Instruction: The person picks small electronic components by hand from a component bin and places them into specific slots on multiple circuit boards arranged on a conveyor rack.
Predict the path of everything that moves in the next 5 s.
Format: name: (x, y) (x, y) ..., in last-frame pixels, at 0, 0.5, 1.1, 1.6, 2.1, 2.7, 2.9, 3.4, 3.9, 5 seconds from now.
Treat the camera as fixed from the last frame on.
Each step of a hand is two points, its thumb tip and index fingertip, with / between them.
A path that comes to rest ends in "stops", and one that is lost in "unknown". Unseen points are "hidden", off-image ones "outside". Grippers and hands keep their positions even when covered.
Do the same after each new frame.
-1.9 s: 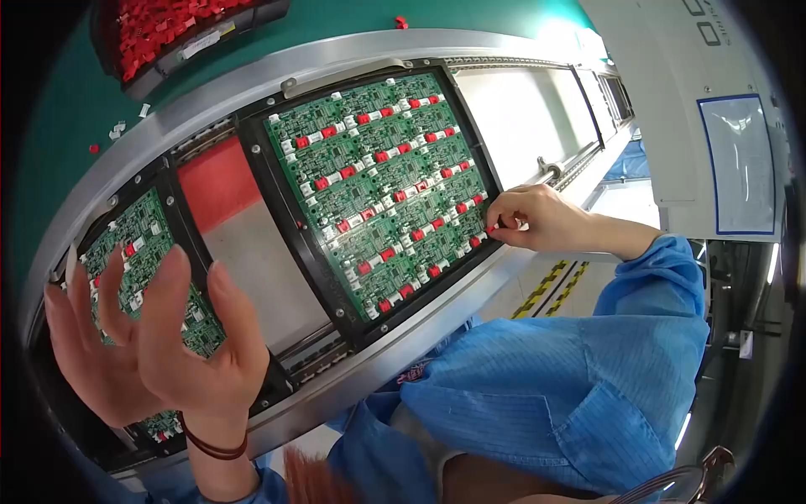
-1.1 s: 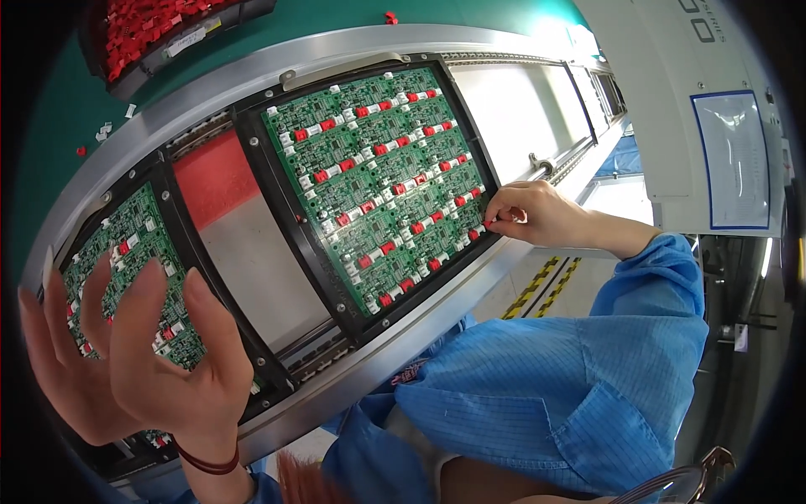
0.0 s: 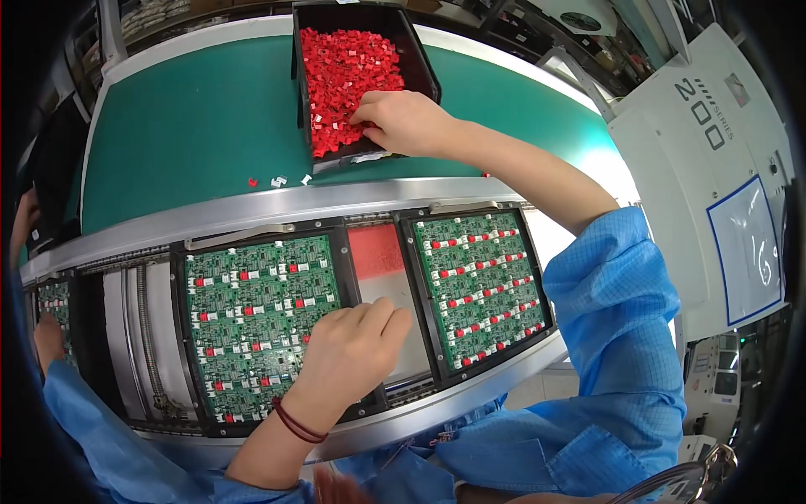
left hand: (384, 326)/(395, 324) (371, 332)/(381, 328) (363, 329)/(375, 324) (362, 336)/(372, 330) (360, 334)/(368, 332) (356, 300)/(354, 297) (353, 291)/(353, 288) (365, 307)/(361, 309) (362, 306)/(358, 305) (283, 227)/(291, 221)
right hand: (368, 134)/(359, 124) (412, 162)/(400, 156) (519, 340)/(504, 319) (519, 348)/(508, 334) (477, 359)/(460, 345) (467, 313)/(468, 310) (490, 288)/(491, 282) (345, 118)/(331, 93) (341, 90)/(331, 74) (297, 101)/(290, 96)

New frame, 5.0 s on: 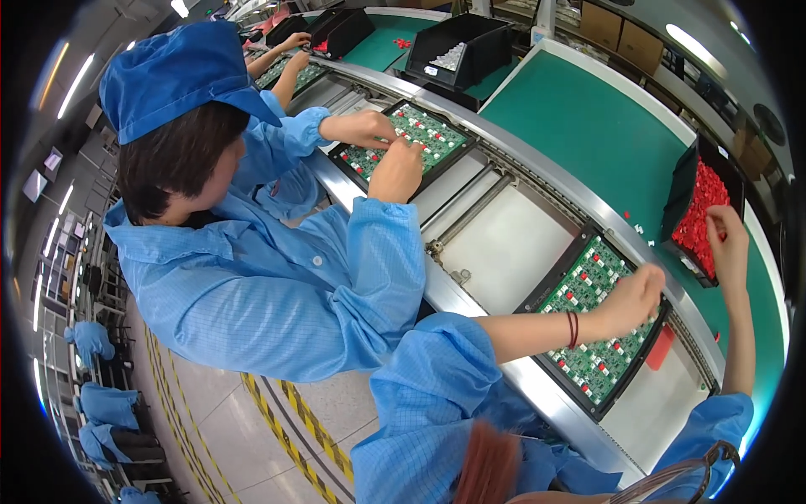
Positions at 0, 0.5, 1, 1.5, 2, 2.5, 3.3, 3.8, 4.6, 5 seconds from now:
small red connector: hidden hidden hidden hidden hidden (677, 345) (672, 305) (673, 303) (674, 310) (677, 318)
small red connector: hidden hidden hidden hidden hidden (673, 218) (663, 234) (658, 215) hidden hidden
handful of red connectors: hidden (641, 305) (646, 310) hidden hidden hidden (633, 242) (624, 239) hidden hidden
left hand: (662, 285)/(659, 285) (649, 270)/(661, 300) (651, 300)/(657, 300) (660, 293)/(656, 299) (698, 314)/(691, 319) (665, 208)/(661, 206) (661, 222)/(660, 226) (656, 207)/(654, 206) (654, 207)/(645, 203) (658, 223)/(649, 220)
right hand: (712, 221)/(712, 213) (656, 318)/(657, 308) (697, 330)/(697, 318) (660, 393)/(649, 376) (652, 397)/(653, 392) (681, 354)/(674, 344) (671, 316)/(669, 305) (670, 315)/(666, 310) (671, 320)/(669, 315) (675, 327)/(679, 319)

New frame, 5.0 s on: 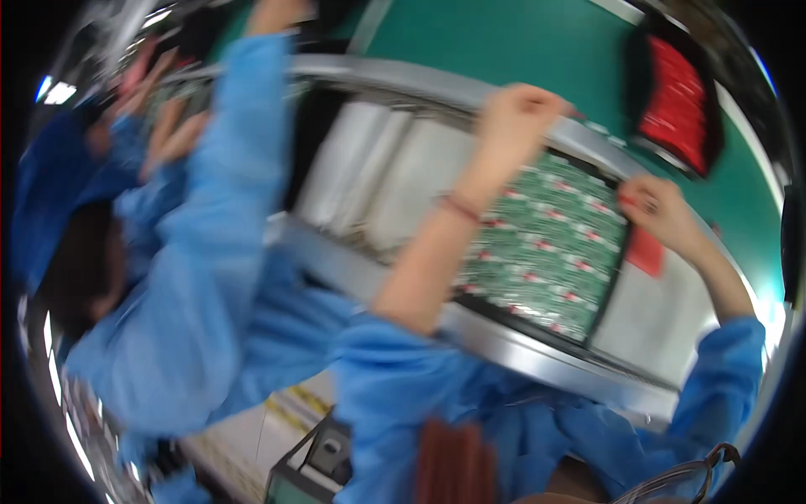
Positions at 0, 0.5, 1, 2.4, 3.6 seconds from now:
small red connector: hidden hidden (563, 131) (550, 169) (554, 179)
left hand: (561, 106)/(551, 106) (544, 113)/(538, 109) (553, 136)/(548, 133) (539, 166)/(538, 161) (551, 141)/(557, 126)
right hand: (626, 209)/(627, 200) (617, 209)/(614, 196) (625, 201)/(621, 189) (631, 198)/(629, 190) (626, 223)/(628, 220)

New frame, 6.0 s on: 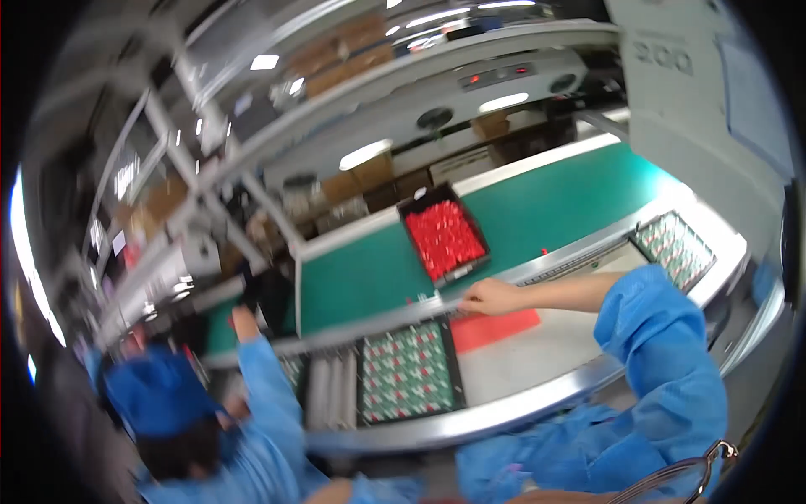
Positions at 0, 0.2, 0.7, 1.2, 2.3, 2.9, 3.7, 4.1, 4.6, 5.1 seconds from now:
left hand: outside (430, 369)/(434, 371) (401, 326)/(408, 333) (397, 326)/(406, 327) (349, 319)/(353, 316) (356, 319)/(363, 319) (356, 318)/(363, 318) (355, 318)/(362, 317) (355, 319)/(361, 318) (363, 317)/(368, 316)
right hand: (460, 307)/(470, 308) (441, 275)/(442, 274) (446, 267)/(443, 262) (434, 262)/(434, 258) (416, 319)/(410, 318) (410, 340)/(408, 341) (413, 338)/(407, 334) (416, 339)/(407, 336) (419, 339)/(408, 334) (426, 337)/(415, 332)

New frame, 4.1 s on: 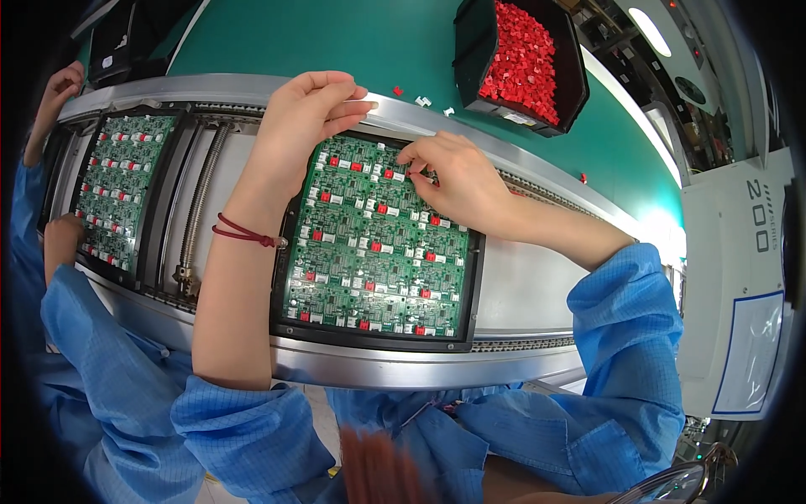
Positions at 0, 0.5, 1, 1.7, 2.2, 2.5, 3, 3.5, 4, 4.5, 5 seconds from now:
handful of red connectors: hidden hidden hidden hidden (332, 141) (307, 136) (324, 143) (310, 150) (342, 185) hidden hidden
left hand: (346, 77)/(350, 80) (346, 79)/(351, 82) (361, 85)/(358, 84) (342, 96)/(345, 92) (366, 157)/(367, 150) (339, 140)/(339, 131) (350, 146)/(350, 138) (342, 157)/(346, 152) (355, 199)/(363, 179) (358, 200)/(364, 183) (361, 209)/(366, 193)
right hand: (418, 176)/(408, 162) (421, 177)/(413, 161) (429, 180)/(420, 161) (428, 174)/(424, 160) (494, 68)/(495, 58) (431, 165)/(436, 157) (414, 198)/(420, 191) (418, 192)/(423, 192) (498, 69)/(499, 77) (471, 62)/(477, 57) (460, 77)/(464, 69)

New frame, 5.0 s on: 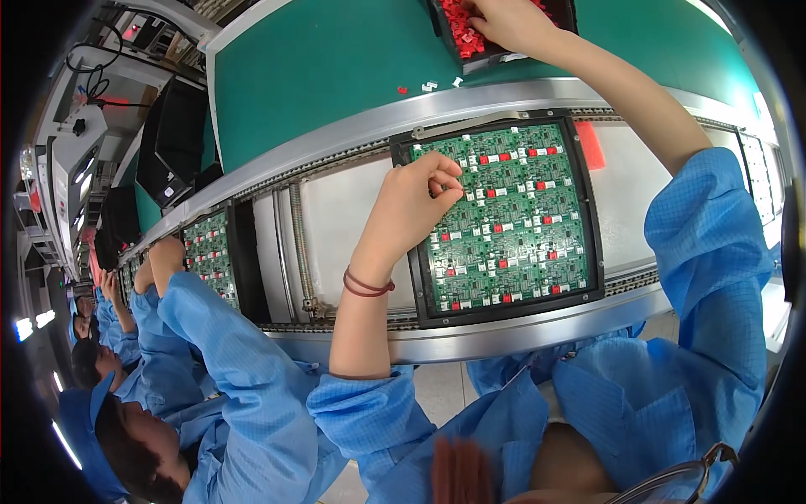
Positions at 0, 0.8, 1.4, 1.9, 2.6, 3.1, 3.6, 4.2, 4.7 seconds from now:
small red connector: hidden hidden (601, 195) (591, 200) (577, 206) (596, 219) (596, 209) (606, 220) (588, 201)
handful of red connectors: hidden (391, 169) hidden hidden (418, 155) (417, 184) (416, 212) (410, 186) (405, 163)
left hand: (458, 195)/(455, 177) (412, 166)/(414, 154) (453, 194)/(454, 193) (441, 160)/(445, 160) (410, 157)/(421, 142) (429, 196)/(431, 177) (437, 217)/(440, 202) (449, 209)/(441, 197) (418, 164)/(417, 156)
right hand: (478, 18)/(476, 9) outside/(475, 1) (605, 201)/(599, 189) (620, 167)/(618, 171) (589, 213)/(577, 208) (604, 226)/(594, 220) (600, 218)/(591, 211) (605, 211)/(604, 210) (595, 203)/(582, 198)

